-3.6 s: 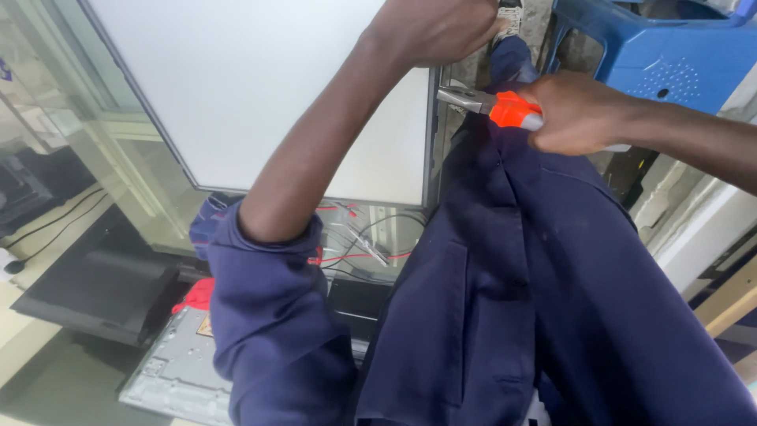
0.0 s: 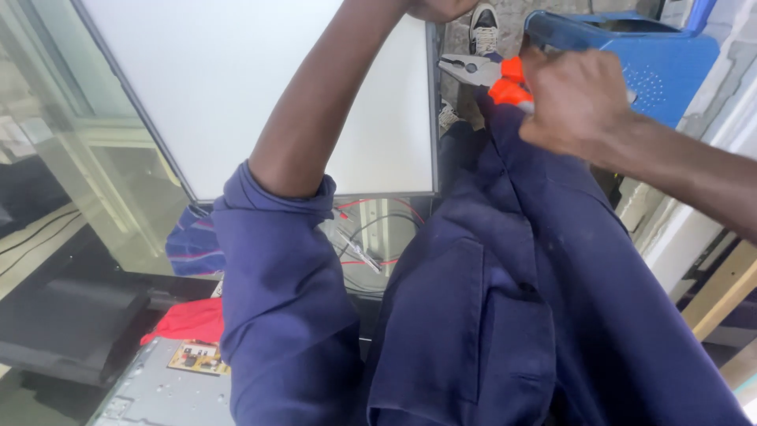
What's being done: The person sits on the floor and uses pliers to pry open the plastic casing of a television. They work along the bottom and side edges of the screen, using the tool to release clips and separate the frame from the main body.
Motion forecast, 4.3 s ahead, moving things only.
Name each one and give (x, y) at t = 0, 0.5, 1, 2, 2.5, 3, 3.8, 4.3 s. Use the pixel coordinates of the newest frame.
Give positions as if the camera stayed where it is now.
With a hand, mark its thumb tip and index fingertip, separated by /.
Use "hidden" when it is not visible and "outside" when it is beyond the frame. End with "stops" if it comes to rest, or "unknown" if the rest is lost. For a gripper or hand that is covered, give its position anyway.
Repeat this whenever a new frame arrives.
orange-handled pliers: (509, 80) (501, 105) (676, 46) (557, 135) (569, 125) (571, 121) (589, 118) (556, 126)
television panel with white screen: hidden hidden (266, 84) (285, 77) stops
right hand: (543, 117)/(544, 81) (523, 142)/(515, 124) (655, 99)/(643, 60) (561, 166)/(550, 120) (567, 158)/(559, 136) (569, 157)/(563, 137) (586, 152)/(576, 121) (582, 156)/(569, 120)

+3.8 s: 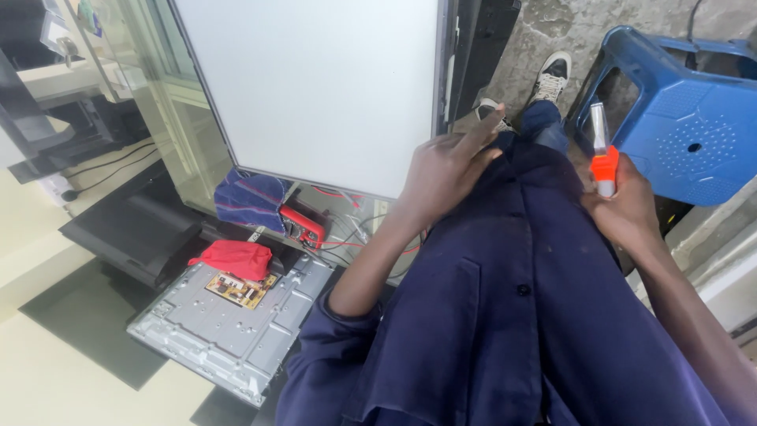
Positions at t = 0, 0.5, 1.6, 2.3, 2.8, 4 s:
orange-handled pliers: (604, 163) (567, 164) (523, 146) (522, 155) (535, 143) (502, 143)
television panel with white screen: (317, 85) (317, 85) (314, 29) (300, 28) (300, 37) outside
left hand: (495, 154)/(496, 110) (495, 48)/(466, 33) (470, 19)/(454, 45) (481, 7)/(455, 47) (495, 17)/(467, 51) (492, 20)/(442, 24)
right hand: (592, 196)/(592, 163) (585, 200)/(582, 161) (554, 178)/(531, 125) (547, 184)/(544, 160) (558, 170)/(556, 150) (519, 128)/(524, 115)

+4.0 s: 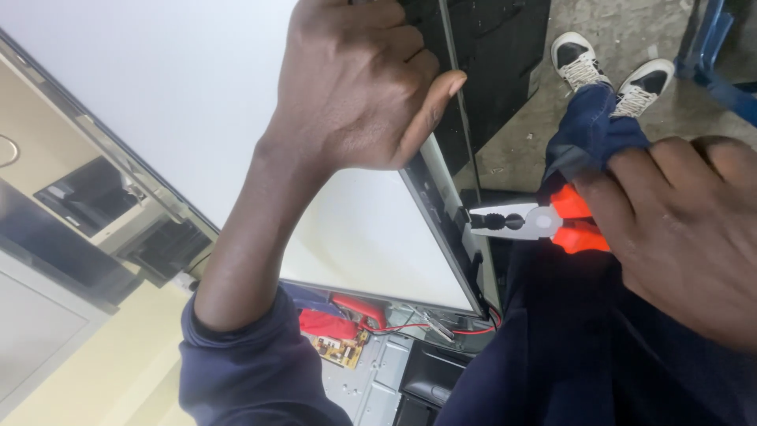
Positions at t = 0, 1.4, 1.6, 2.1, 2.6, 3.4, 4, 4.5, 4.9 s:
orange-handled pliers: (565, 221) (529, 206) (524, 206) (525, 208) (555, 178) (549, 214) (553, 215) (569, 212) (562, 216)
television panel with white screen: (237, 118) (226, 132) (227, 131) (231, 143) (227, 140) (231, 137) (215, 155) (221, 158) (215, 164)
left hand: (462, 74)/(388, 103) (458, 74)/(390, 100) (457, 71)/(387, 103) (458, 68)/(386, 100) (448, 77)/(380, 104) (459, 60)/(385, 91) (446, 47)/(382, 94) (428, 41)/(407, 79) (454, 27)/(418, 73)
right hand: (591, 191)/(595, 165) (584, 145)/(591, 157) (581, 147)/(601, 164) (532, 157)/(618, 197) (619, 99)/(642, 167) (619, 268)/(570, 192) (624, 277)/(602, 236) (609, 276)/(611, 241) (605, 287)/(624, 257)

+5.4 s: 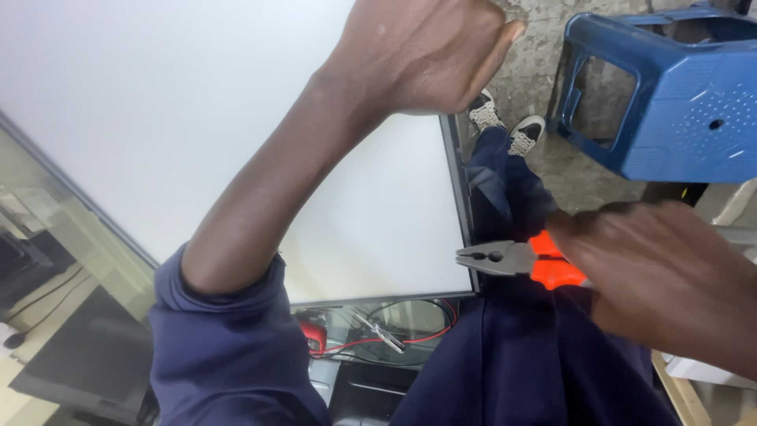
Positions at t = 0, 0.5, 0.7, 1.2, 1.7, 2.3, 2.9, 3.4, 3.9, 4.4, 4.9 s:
orange-handled pliers: (544, 260) (600, 236) (585, 233) (565, 226) (571, 217) (576, 206) (588, 180) (596, 179) (602, 189) (626, 173) (592, 198)
television panel with white screen: (231, 118) (282, 62) (314, 52) (336, 31) (332, 44) (303, 59) (239, 133) (248, 142) (270, 154) (257, 153) (253, 132)
left hand: (519, 26)/(447, 53) (512, 33)/(426, 61) (519, 27)/(434, 51) (516, 34)/(436, 42) (515, 30)/(431, 48) (513, 26)/(429, 54) (482, 24)/(435, 58) (476, 11)/(454, 71) (506, 11)/(464, 71) outside/(450, 67) (473, 12)/(422, 74)
right hand: (615, 268)/(580, 240) (613, 272)/(604, 236) (592, 268)/(581, 232) (563, 260)/(555, 223) (567, 253)/(558, 217) (579, 246)/(564, 203) (623, 216)/(589, 161) (647, 228)/(595, 171) (646, 236)/(635, 215) (662, 220)/(631, 163) (588, 233)/(572, 201)

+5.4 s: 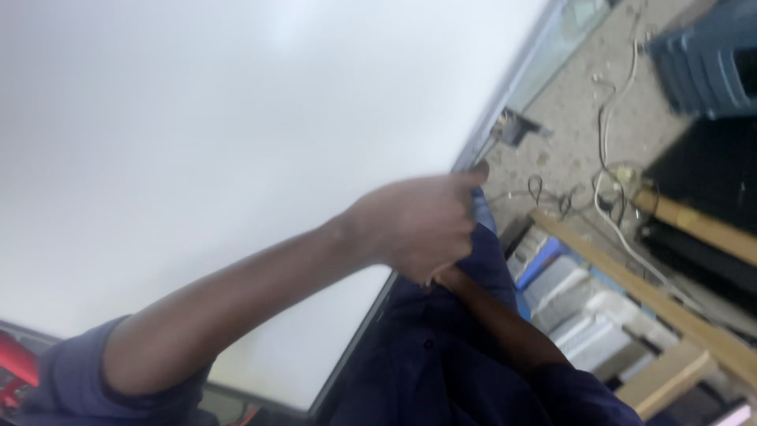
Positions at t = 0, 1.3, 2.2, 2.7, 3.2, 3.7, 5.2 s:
orange-handled pliers: hidden (426, 210) (423, 199) (422, 201) (418, 206) (433, 223) (490, 340)
television panel with white screen: (231, 166) (325, 275) (344, 310) (357, 349) (333, 302) (323, 263) (323, 263)
left hand: (453, 263)/(416, 252) (358, 404)/(322, 417) outside/(346, 424) (406, 419)/(377, 422) (386, 366)/(363, 384) (420, 322)/(427, 309) (397, 417)/(393, 388)
right hand: (439, 242)/(438, 231) (420, 217)/(415, 203) (421, 211)/(411, 195) (418, 214)/(410, 199) (418, 220)/(410, 207) (433, 239)/(420, 222) (520, 369)/(481, 344)

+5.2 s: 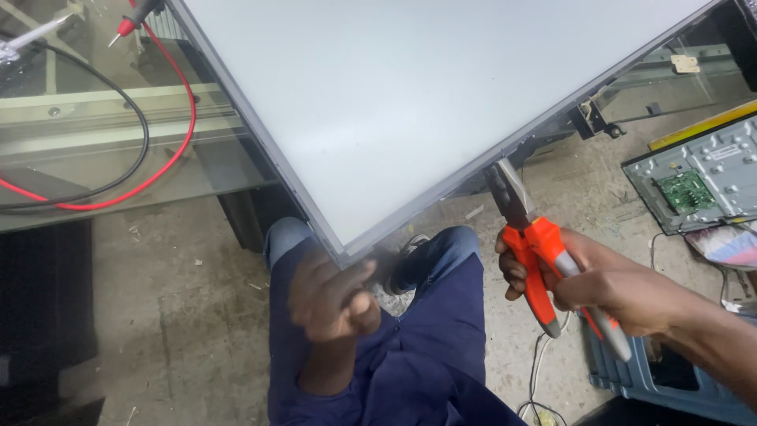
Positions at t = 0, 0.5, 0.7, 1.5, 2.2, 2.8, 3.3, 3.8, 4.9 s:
orange-handled pliers: (538, 245) (544, 248) (548, 247) (533, 258) (535, 244) (548, 245) (517, 249) (580, 216) (580, 196)
television panel with white screen: (402, 89) (407, 86) (412, 88) (401, 95) (397, 86) (393, 85) (390, 91) (390, 93) (394, 109)
left hand: (362, 294)/(367, 272) (386, 248)/(364, 253) (385, 245)/(362, 254) (392, 244)/(365, 256) (383, 239)/(360, 256) (383, 241)/(358, 255) (382, 242)/(363, 259) (383, 245)/(360, 258) (376, 249)/(365, 266)
right hand: (561, 305)/(512, 269) (566, 307)/(522, 266) (573, 300)/(537, 262) (553, 303)/(534, 258) (554, 302)/(516, 263) (575, 301)/(535, 268) (553, 279)/(529, 255) (612, 204)/(607, 192) (629, 168)/(630, 163)

